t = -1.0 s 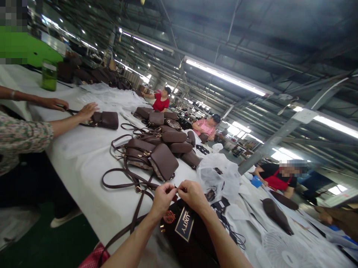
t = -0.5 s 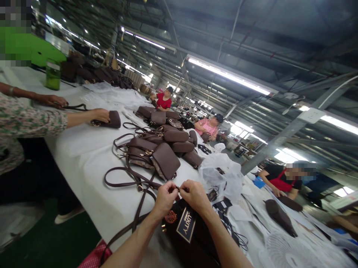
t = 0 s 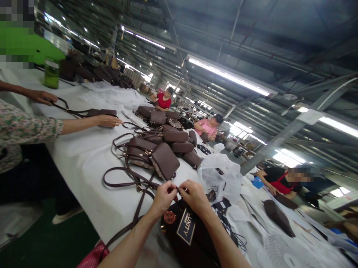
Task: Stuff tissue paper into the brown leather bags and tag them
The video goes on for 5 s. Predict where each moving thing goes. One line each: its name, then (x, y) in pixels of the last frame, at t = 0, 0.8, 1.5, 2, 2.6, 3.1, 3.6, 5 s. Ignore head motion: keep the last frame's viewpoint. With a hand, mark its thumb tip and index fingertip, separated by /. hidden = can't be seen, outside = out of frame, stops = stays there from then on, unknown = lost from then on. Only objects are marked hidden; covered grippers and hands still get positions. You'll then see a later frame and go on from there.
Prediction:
brown leather bag with strap: (189, 240) (189, 240) (191, 240) (190, 227) (186, 230) (187, 237) (193, 238) outside
black hang tag: (186, 226) (185, 223) (194, 239) (188, 183) (174, 188) (173, 190) hidden hidden
left hand: (178, 190)/(176, 192) (178, 192)/(177, 191) (171, 191)/(172, 188) (178, 191)/(172, 191) (168, 184)/(169, 183) (171, 184)/(172, 183) (176, 197)/(177, 191) (237, 214)/(235, 208)
right hand: (181, 188)/(178, 193) (184, 188)/(183, 191) (202, 252)/(182, 212) (186, 183)/(183, 181) (183, 190)/(176, 188) (181, 192)/(175, 188) (177, 197)/(174, 196) (211, 186)/(218, 160)

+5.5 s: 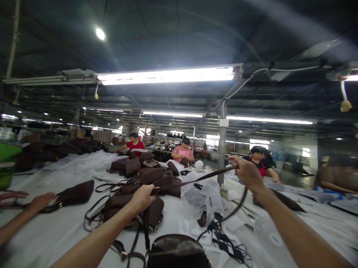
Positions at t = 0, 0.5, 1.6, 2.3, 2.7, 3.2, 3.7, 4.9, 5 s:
brown leather bag with strap: (178, 255) outside (169, 251) (155, 254) (164, 254) (162, 257) (174, 266) (179, 263) (179, 266)
left hand: (157, 203)/(154, 197) (164, 197)/(162, 194) (137, 184)/(142, 191) (161, 196)/(156, 202) (153, 183)/(153, 198) (176, 205)/(173, 201) (180, 223)/(181, 216) (176, 209)/(168, 213) (177, 209)/(168, 213)

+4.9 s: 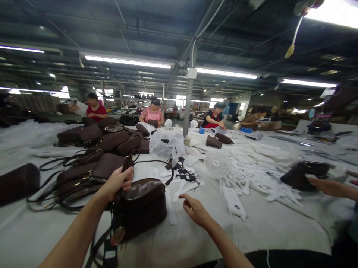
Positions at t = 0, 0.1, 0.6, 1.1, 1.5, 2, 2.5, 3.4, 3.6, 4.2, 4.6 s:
brown leather bag with strap: (141, 208) (141, 210) (141, 213) (136, 217) (132, 212) (129, 210) (127, 213) (130, 218) (131, 217) (139, 220) (137, 219)
white paper strip: (179, 193) (179, 193) (178, 200) (165, 202) (147, 199) (143, 192) (139, 190) (132, 195) (131, 187) (139, 185) (137, 186)
left hand: (136, 168)/(128, 174) (137, 169)/(128, 174) (137, 169)/(129, 174) (137, 172)/(132, 176) (137, 182)/(141, 177) (132, 187)/(132, 157) (130, 171)/(135, 177) (126, 168)/(128, 178) (132, 171)/(131, 181) (130, 177)/(137, 172) (128, 179)/(134, 179)
right hand: (186, 209)/(178, 201) (184, 211)/(173, 205) (176, 218)/(175, 220) (165, 208)/(170, 213) (135, 183)/(138, 185) (136, 167)/(137, 182) (133, 168)/(134, 177) (137, 199)/(125, 192) (133, 190)/(124, 190) (134, 180)/(139, 186) (132, 180)/(137, 188)

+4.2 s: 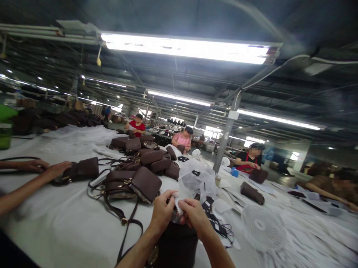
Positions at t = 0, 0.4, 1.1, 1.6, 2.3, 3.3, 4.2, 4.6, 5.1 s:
brown leather bag with strap: (176, 246) (176, 244) (177, 247) (175, 237) (173, 239) (176, 240) (168, 232) (175, 234) (180, 234)
white paper strip: (178, 208) (177, 208) (177, 208) (176, 202) (176, 191) (175, 212) hidden hidden hidden
left hand: (174, 196)/(179, 194) (172, 198)/(176, 200) (173, 198)/(177, 200) (173, 195)/(175, 199) (176, 207)/(183, 197) (169, 238)/(179, 235) (178, 246)/(179, 253) (171, 237)/(175, 239) (172, 239)/(176, 232)
right hand: (178, 201)/(178, 209) (177, 200)/(178, 210) (176, 198)/(177, 210) (174, 191)/(175, 199) (173, 173)/(171, 175) (186, 221)/(178, 222) unknown

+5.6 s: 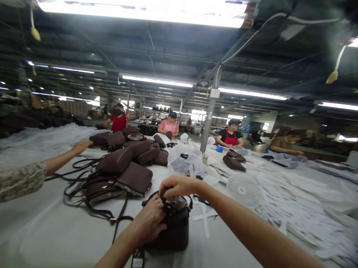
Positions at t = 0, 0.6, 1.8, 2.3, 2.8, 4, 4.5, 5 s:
brown leather bag with strap: (169, 225) (169, 225) (175, 222) (174, 231) (169, 231) (191, 254) (194, 238) (190, 251)
left hand: (165, 228)/(174, 217) (166, 209)/(171, 210) (175, 218)/(180, 216) (180, 222)/(185, 215) (182, 215)/(186, 218) (166, 219)/(171, 221) (182, 244)/(186, 224) (187, 249)/(190, 239)
right hand: (166, 199)/(161, 199) (167, 200)/(163, 199) (182, 217)/(179, 198) (190, 221)/(186, 212) (188, 218)/(191, 195) (202, 248)/(205, 243) (214, 217)/(215, 209) (193, 223)/(194, 223)

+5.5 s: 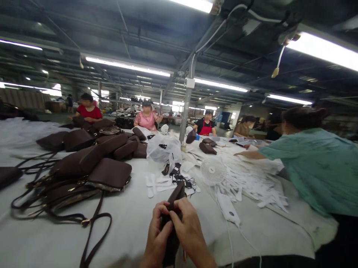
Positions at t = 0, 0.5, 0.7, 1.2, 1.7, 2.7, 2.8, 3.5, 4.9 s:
brown leather bag with strap: (173, 220) (172, 215) (174, 215) (176, 214) (177, 209) (174, 208) (175, 211) (158, 218) (150, 224)
left hand: (170, 221)/(167, 218) (173, 224)/(171, 218) (173, 221)/(173, 214) (175, 218)/(173, 212) (179, 218)/(183, 213) (169, 208)/(170, 193) (167, 209)/(168, 194) (149, 217)/(154, 203) (136, 203)/(145, 196)
right hand: (174, 211)/(173, 215) (177, 210)/(175, 214) (178, 212)/(177, 215) (179, 211)/(180, 213) (191, 205)/(188, 204) (172, 193)/(177, 199) (169, 195)/(174, 202) (154, 205)/(153, 209) (146, 203)/(141, 202)

